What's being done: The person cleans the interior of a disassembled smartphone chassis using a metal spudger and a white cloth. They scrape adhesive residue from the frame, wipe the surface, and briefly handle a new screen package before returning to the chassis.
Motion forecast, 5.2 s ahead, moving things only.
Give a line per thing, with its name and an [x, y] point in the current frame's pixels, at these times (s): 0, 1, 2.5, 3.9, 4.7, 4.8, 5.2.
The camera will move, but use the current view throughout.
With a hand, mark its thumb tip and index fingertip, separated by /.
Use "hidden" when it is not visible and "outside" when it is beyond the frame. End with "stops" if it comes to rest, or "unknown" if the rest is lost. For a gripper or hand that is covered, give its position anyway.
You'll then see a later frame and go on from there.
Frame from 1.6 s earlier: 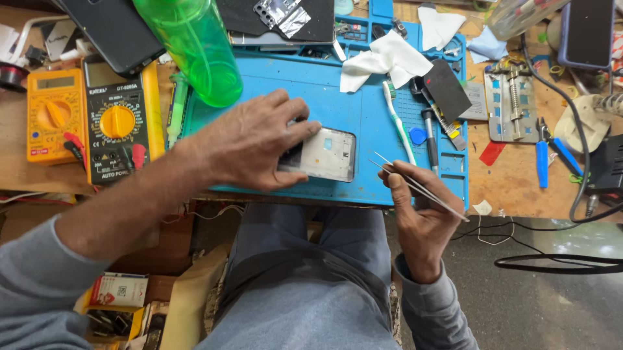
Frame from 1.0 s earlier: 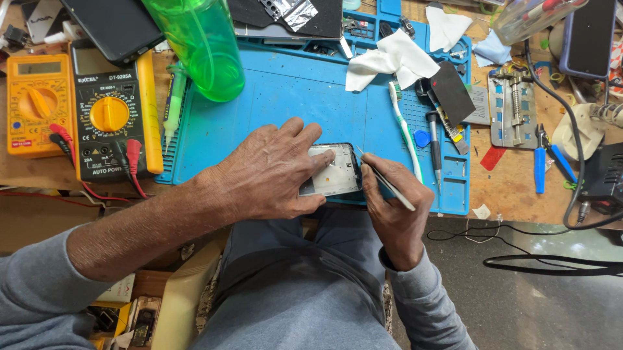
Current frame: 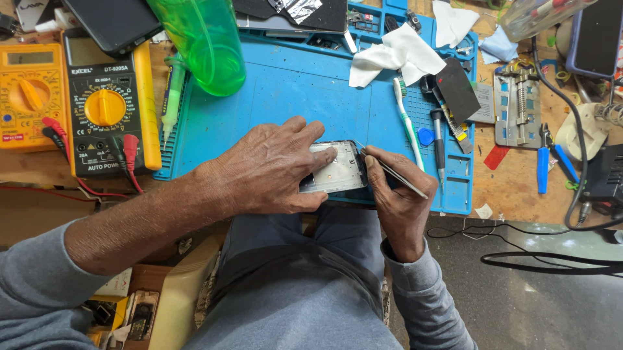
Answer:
smartphone chassis: [313, 169] [312, 169] [312, 172] [308, 186] [306, 185] [307, 187] [311, 180]
metal tweezers: [393, 172] [391, 175] [389, 177] [358, 196] [346, 200] [349, 203] [339, 197]
left hand: [322, 202]/[327, 154] [320, 200]/[326, 155] [322, 202]/[326, 155] [308, 223]/[295, 168] [307, 219]/[295, 169] [306, 219]/[294, 168] [314, 214]/[299, 163]
right hand: [368, 159]/[370, 146] [367, 161]/[369, 147] [365, 162]/[367, 149] [346, 185]/[346, 170] [337, 188]/[337, 175] stops

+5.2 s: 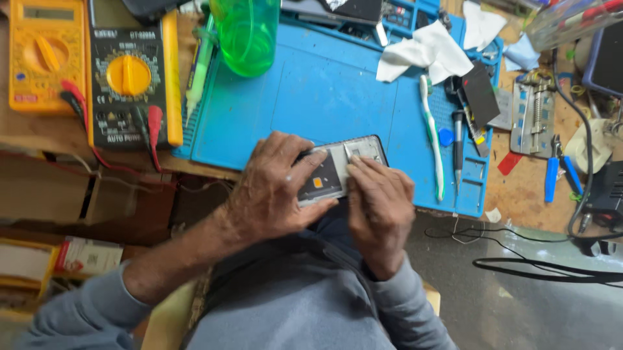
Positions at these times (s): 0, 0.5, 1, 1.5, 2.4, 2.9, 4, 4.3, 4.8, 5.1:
metal tweezers: [358, 191] [360, 185] [355, 189] [364, 190] [300, 203] [313, 200] [386, 174] [388, 174] [372, 178] [383, 176]
left hand: [331, 205]/[325, 153] [342, 200]/[334, 137] [319, 210]/[311, 145] [319, 214]/[306, 146] [299, 199]/[283, 126] [306, 211]/[287, 126] [306, 212]/[303, 145] stops
right hand: [356, 181]/[356, 169] [361, 176]/[361, 161] [355, 182]/[355, 168] [350, 174]/[348, 161] [300, 195]/[297, 179] [317, 188]/[315, 174] [377, 167]/[379, 154] [375, 164]/[376, 150] [367, 167]/[368, 152] [375, 164]/[376, 149]

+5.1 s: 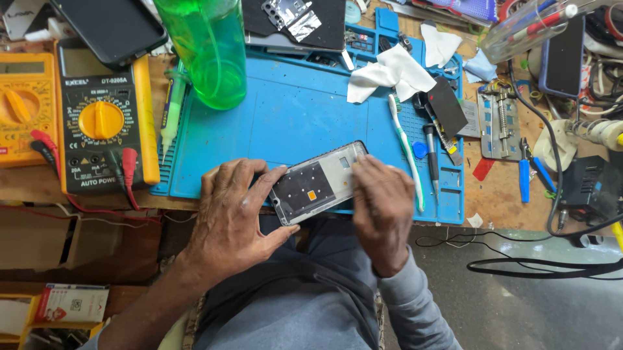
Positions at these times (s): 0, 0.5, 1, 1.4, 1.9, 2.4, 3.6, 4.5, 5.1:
metal tweezers: [365, 191] [373, 190] [393, 187] [413, 188] [424, 215] [390, 197] [386, 182] [410, 175] [411, 162]
left hand: [292, 233]/[281, 168] [293, 233]/[282, 169] [293, 246]/[279, 154] [294, 229]/[285, 159] [310, 196]/[307, 191] [317, 217]/[320, 179] [318, 215]/[319, 178] [317, 217]/[318, 179] [306, 212]/[313, 172]
right hand: [356, 180]/[355, 165] [364, 177]/[363, 161] [382, 182]/[388, 161] [396, 183]/[404, 164] [404, 206]/[407, 190] [379, 187]/[380, 172] [373, 173]/[377, 157] [401, 163]/[403, 146] [381, 152]/[387, 142]

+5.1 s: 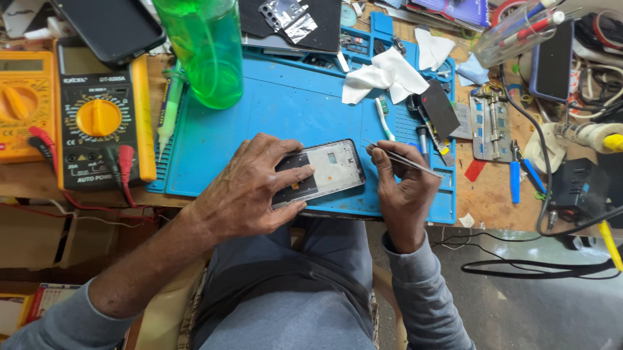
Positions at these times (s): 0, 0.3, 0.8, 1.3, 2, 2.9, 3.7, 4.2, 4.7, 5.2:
metal tweezers: [404, 160] [399, 153] [402, 155] [402, 155] [402, 159] [394, 158] [391, 145] [377, 143] [383, 140] [388, 154]
left hand: [301, 209]/[308, 170] [302, 209]/[309, 173] [304, 210]/[310, 174] [305, 211]/[310, 176] [316, 215]/[312, 179] [315, 216]/[311, 184] [305, 212]/[309, 177] [304, 212]/[309, 177] [301, 212]/[309, 178] [299, 209]/[309, 178]
right hand: [375, 151]/[381, 141] [371, 149]/[376, 142] [370, 149]/[375, 142] [371, 150]/[376, 144] [367, 149]/[373, 145] [365, 143]/[371, 140] [360, 142]/[364, 139] [352, 142]/[358, 138] [349, 140]/[355, 134] [359, 147]/[366, 145]

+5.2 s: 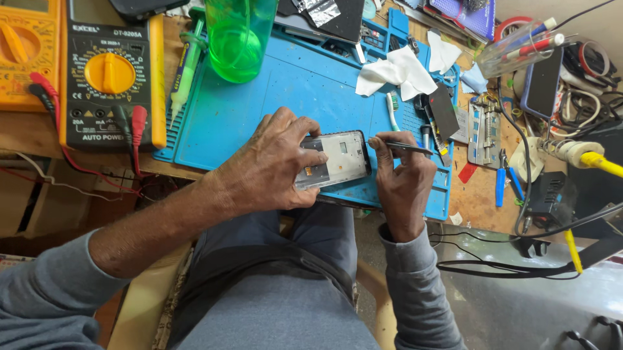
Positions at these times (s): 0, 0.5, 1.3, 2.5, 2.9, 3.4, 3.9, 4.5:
smartphone chassis: [318, 162] [324, 157] [327, 155] [328, 156] [329, 155] [328, 156] [329, 151] [328, 151]
metal tweezers: [400, 146] [405, 142] [403, 153] [411, 177] [405, 178] [405, 180] [407, 184] [407, 187]
right hand: [373, 137]/[380, 135] [375, 141]/[382, 138] [378, 148]/[385, 148] [381, 167]/[384, 163] [379, 170]/[384, 165] [379, 171]/[384, 166] stops

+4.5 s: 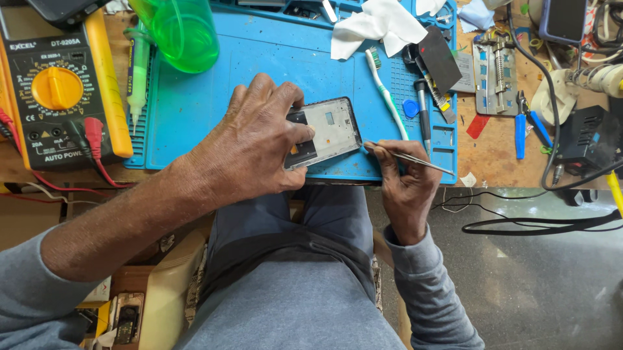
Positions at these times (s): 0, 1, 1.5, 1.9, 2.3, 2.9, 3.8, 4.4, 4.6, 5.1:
smartphone chassis: [310, 134] [309, 133] [310, 134] [307, 138] [309, 139] [317, 176] [317, 150] [317, 155] stops
metal tweezers: [409, 158] [405, 160] [406, 161] [405, 158] [407, 155] [404, 159] [382, 121] [364, 109] [362, 115] [357, 117]
left hand: [300, 172]/[306, 137] [300, 173]/[304, 137] [299, 174]/[303, 140] [300, 176]/[305, 138] [299, 178]/[304, 140] [308, 251]/[315, 177] [329, 190]/[351, 169] [328, 195]/[348, 173] stops
right hand: [376, 149]/[382, 144] [376, 149]/[379, 145] [377, 149]/[380, 143] [374, 147]/[378, 143] [377, 149]/[381, 142] [373, 150]/[379, 141] [354, 115]/[358, 103] [338, 101]/[337, 93] [332, 103]/[331, 94] [331, 106]/[329, 94]

